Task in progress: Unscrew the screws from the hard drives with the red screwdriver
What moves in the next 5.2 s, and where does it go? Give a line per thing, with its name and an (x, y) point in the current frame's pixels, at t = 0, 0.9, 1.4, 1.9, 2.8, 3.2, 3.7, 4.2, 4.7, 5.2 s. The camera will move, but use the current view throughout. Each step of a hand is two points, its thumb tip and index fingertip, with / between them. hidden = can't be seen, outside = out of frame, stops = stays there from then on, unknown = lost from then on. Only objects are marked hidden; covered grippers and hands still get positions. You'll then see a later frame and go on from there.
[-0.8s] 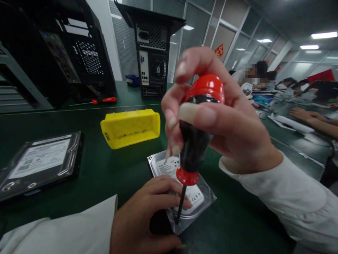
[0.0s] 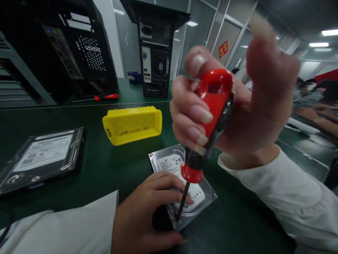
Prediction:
red and black screwdriver: hidden hidden hidden hidden (239, 151) hidden hidden hidden hidden (235, 136)

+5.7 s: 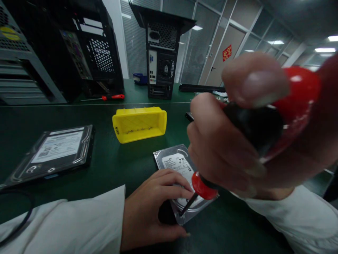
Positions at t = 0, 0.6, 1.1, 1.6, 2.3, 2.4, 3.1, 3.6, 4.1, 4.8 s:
red and black screwdriver: (246, 134) hidden hidden hidden (182, 108) (181, 109) (180, 111) (184, 111) stops
left hand: (192, 241)/(198, 202) (192, 239)/(200, 204) (187, 245)/(195, 173) (170, 185)/(153, 181) (169, 188)/(149, 183) (168, 186)/(151, 182) (163, 182)/(159, 177) (162, 181)/(157, 177) (162, 182)/(160, 176) (164, 175)/(157, 179)

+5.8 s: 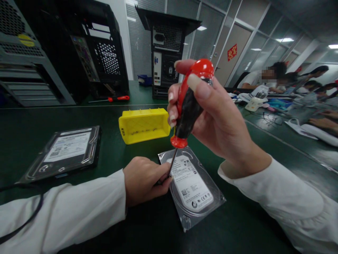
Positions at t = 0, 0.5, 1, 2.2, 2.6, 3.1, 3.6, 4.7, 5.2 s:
red and black screwdriver: (187, 113) (189, 114) (190, 114) (195, 115) (189, 116) (196, 116) (199, 117) (205, 117) (198, 118)
right hand: (193, 86)/(178, 68) (200, 81)/(187, 44) (207, 76)/(186, 49) (189, 92)/(192, 83) (200, 82)/(177, 73) (223, 67)/(173, 60) (198, 83)/(195, 88) unknown

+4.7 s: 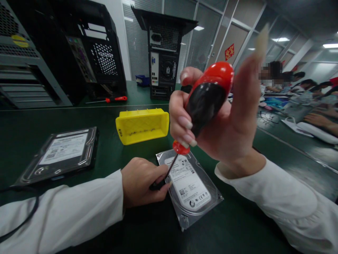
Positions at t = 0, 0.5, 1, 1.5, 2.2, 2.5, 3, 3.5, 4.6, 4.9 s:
red and black screwdriver: (198, 116) (191, 118) (192, 116) (198, 116) (199, 116) (200, 114) (197, 114) (191, 114) (195, 115) (201, 116)
right hand: (227, 54)/(185, 86) (188, 90)/(185, 90) (214, 67)/(169, 65) (200, 66)/(199, 82) (204, 67)/(207, 83) (228, 57)/(205, 85) (196, 79)/(205, 82) (223, 56)/(195, 77) (216, 57)/(200, 82) (209, 60)/(205, 82)

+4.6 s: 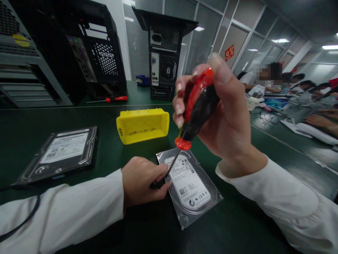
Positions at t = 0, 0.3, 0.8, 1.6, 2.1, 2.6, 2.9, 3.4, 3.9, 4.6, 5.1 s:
red and black screwdriver: (196, 114) (202, 115) (197, 113) (200, 115) (190, 111) (202, 111) (201, 110) (206, 111) (201, 113) (202, 115) (210, 81)
left hand: (166, 183)/(157, 183) (166, 183)/(157, 182) (166, 182)/(158, 182) (165, 181)/(158, 183) (166, 183)/(157, 183) (165, 182)/(158, 182) (166, 181)/(158, 182) (165, 182)/(157, 182) (165, 182)/(157, 183) (166, 179)/(156, 180) (164, 158)/(160, 148)
right hand: (217, 58)/(201, 81) (210, 60)/(206, 82) (216, 69)/(202, 83) (201, 57)/(205, 88) (214, 57)/(170, 38) (216, 52)/(208, 80) (232, 62)/(199, 71) (245, 63)/(207, 80) (224, 68)/(203, 87) (219, 81)/(197, 93) (221, 33)/(211, 57)

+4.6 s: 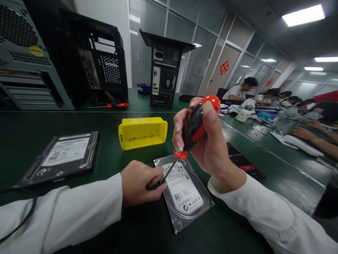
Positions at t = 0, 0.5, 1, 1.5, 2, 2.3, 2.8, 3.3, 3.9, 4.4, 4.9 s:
red and black screwdriver: (193, 129) (201, 101) (173, 113) (165, 111) (165, 111) (159, 113) (164, 112) (164, 113) (169, 112) (183, 112) (185, 112)
left hand: (162, 185)/(153, 185) (162, 164)/(158, 155) (161, 165)/(159, 162) (161, 165)/(163, 160) (161, 165)/(163, 160) (161, 165)/(162, 160) (161, 165)/(162, 160) (161, 165)/(161, 161) (161, 165)/(161, 161) (149, 161)/(155, 157) (147, 159)/(151, 161)
right hand: (203, 108)/(190, 112) (208, 71)/(201, 85) (174, 90)/(173, 105) (171, 91)/(161, 96) (156, 101)/(157, 97) (162, 93)/(154, 94) (167, 85)/(169, 98) (174, 78)/(161, 101) (179, 75)/(169, 99) (194, 76)/(183, 96) (197, 76)/(184, 96)

